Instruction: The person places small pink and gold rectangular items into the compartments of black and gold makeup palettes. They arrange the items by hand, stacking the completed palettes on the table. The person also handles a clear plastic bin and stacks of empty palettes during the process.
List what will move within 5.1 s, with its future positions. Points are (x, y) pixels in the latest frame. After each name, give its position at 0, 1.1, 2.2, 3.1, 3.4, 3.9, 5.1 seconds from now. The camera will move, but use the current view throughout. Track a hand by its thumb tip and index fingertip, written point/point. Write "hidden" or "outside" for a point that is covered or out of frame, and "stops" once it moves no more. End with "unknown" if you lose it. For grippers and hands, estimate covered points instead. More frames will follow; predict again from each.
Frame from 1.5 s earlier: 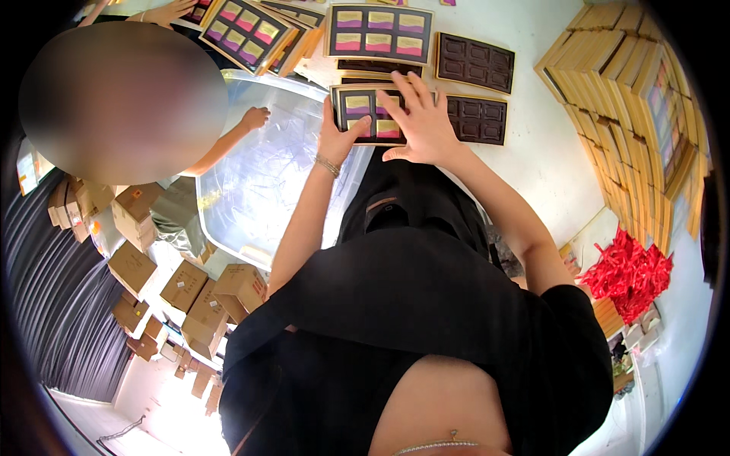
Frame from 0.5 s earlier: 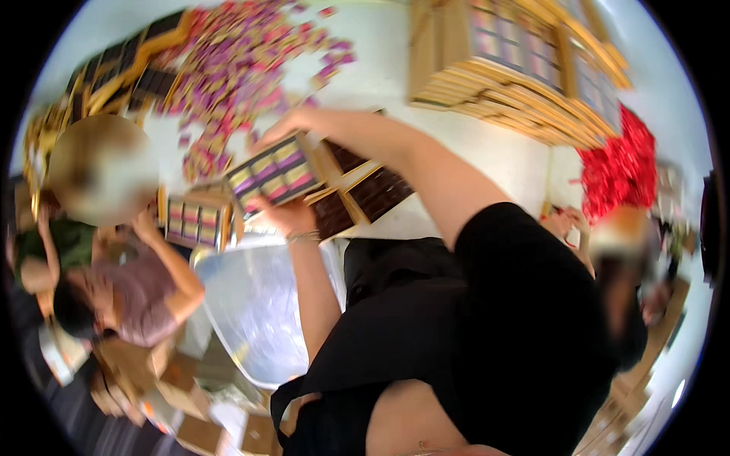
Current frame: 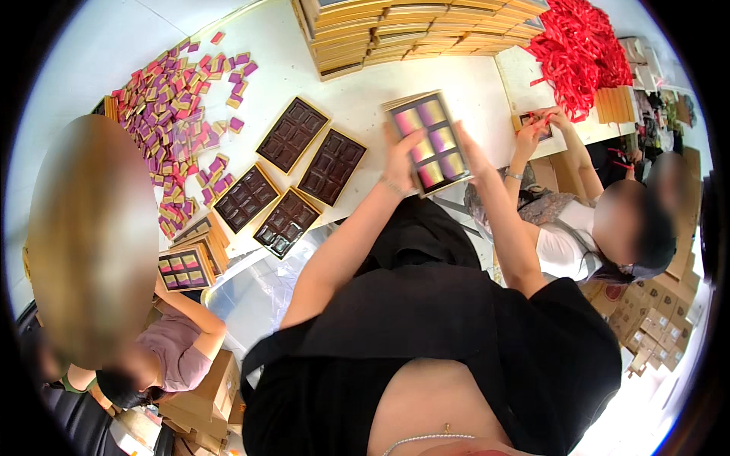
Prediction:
filled black and gold palette: (429, 142) (487, 77) (487, 77) hidden hidden hidden hidden
stack of filled gold palettes: (424, 137) (465, 82) stops
stack of filled gold palettes: (186, 268) (186, 268) (373, 136) (518, 58) (515, 66) stops
black and gold compartment tray: (246, 197) (246, 197) (246, 197) (246, 197) (246, 197) (263, 185) (275, 177)
black and gold compartment tray: (286, 222) (286, 222) (286, 222) (286, 222) (286, 222) (298, 214) (300, 200)
black and gold compartment tray: (292, 135) (292, 135) (292, 135) (292, 135) (292, 135) (310, 131) (314, 122)
black and gold compartment tray: (332, 166) (332, 166) (332, 166) (332, 166) (332, 166) (350, 161) (356, 151)
small pink and gold rectangle: (236, 124) (236, 124) (236, 124) (236, 124) (236, 124) (236, 124) (264, 136)
left hand: (420, 132)/(415, 119) (251, 271)/(252, 265) (379, 160)/(362, 132) (535, 73)/(477, 60) (411, 136)/(352, 115) (300, 200)/(279, 182) (233, 160)/(224, 154)
right hand: (453, 118)/(431, 126) (385, 105)/(376, 106) (423, 108)/(394, 96) (538, 63)/(519, 62) (580, 71)/(576, 58) (337, 158)/(316, 139) (265, 127)/(261, 132)

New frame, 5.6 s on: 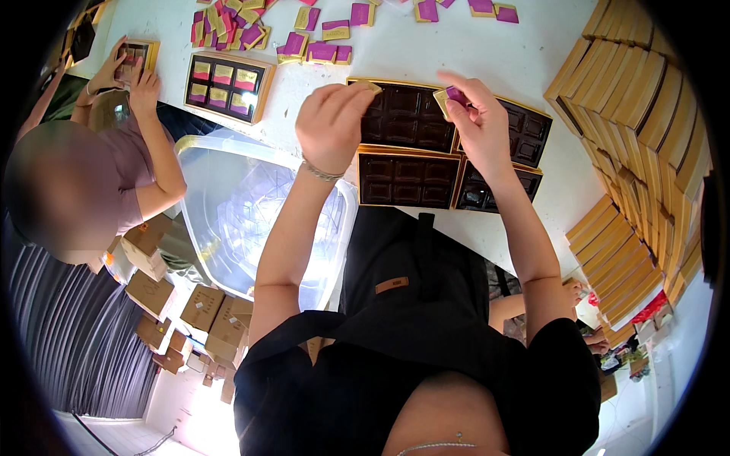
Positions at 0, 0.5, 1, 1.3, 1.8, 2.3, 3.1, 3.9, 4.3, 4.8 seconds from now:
small pink and gold rectangle: (362, 14) (362, 14) (362, 14) (366, 12) (359, 57) (374, 170) hidden (385, 166) stops
small pink and gold rectangle: (425, 10) (425, 10) (425, 10) (423, 9) (429, 56) (400, 100) hidden (401, 100) stops
small pink and gold rectangle: hidden hidden hidden hidden hidden hidden hidden (415, 66) (488, 112) (487, 108)
small pink and gold rectangle: hidden hidden hidden hidden hidden hidden hidden (476, 65) (513, 121) (513, 118)
left hand: (361, 103)/(369, 87) (369, 103)/(352, 80) (358, 85)/(345, 67) (372, 17)/outside (352, 58)/(352, 37) (363, 175)/(376, 165) (397, 205)/(403, 167) (403, 64)/(406, 55) (479, 118)/(490, 98) (469, 141)/(474, 96)
right hand: (442, 103)/(443, 93) (440, 105)/(448, 91) (434, 101)/(442, 81) (421, 27)/outside (436, 57)/(426, 42) (399, 135)/(397, 100) (334, 68)/(323, 51) (484, 72)/(482, 57) (519, 121)/(520, 110) (515, 133)/(503, 105)

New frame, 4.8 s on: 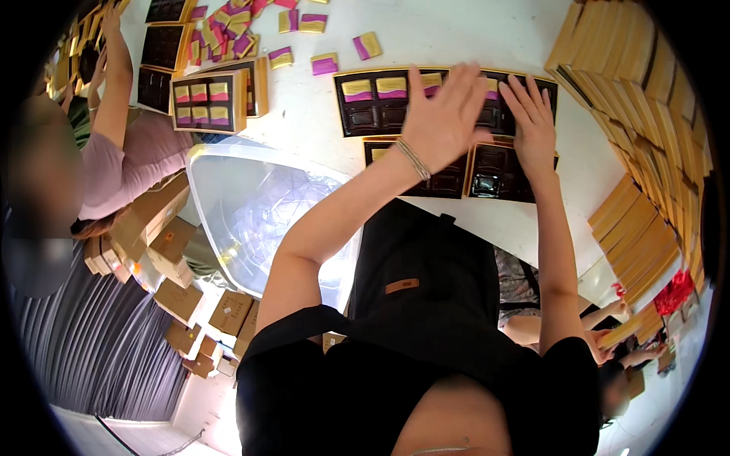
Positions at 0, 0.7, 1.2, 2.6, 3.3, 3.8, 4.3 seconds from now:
small pink and gold rectangle: (325, 64) (324, 51) (381, 158) (417, 158) stops
small pink and gold rectangle: (366, 46) (366, 45) (412, 113) (445, 161) (445, 161) hidden hidden
small pink and gold rectangle: (281, 57) (281, 57) (281, 57) (295, 61) (316, 71) (475, 166) (495, 161)
left hand: (472, 125)/(470, 76) (317, 50)/(319, 39) (376, 158)/(374, 142) (297, 70)/(294, 50) (313, 81)/(321, 55) (460, 167)/(465, 148) (484, 171)/(492, 156)
right hand: (521, 112)/(503, 83) (387, 49)/(400, 34) (417, 125)/(412, 109) (334, 46)/(332, 32) (347, 39)/(338, 36) (397, 13)/(382, 15) (375, 36)/(363, 33)

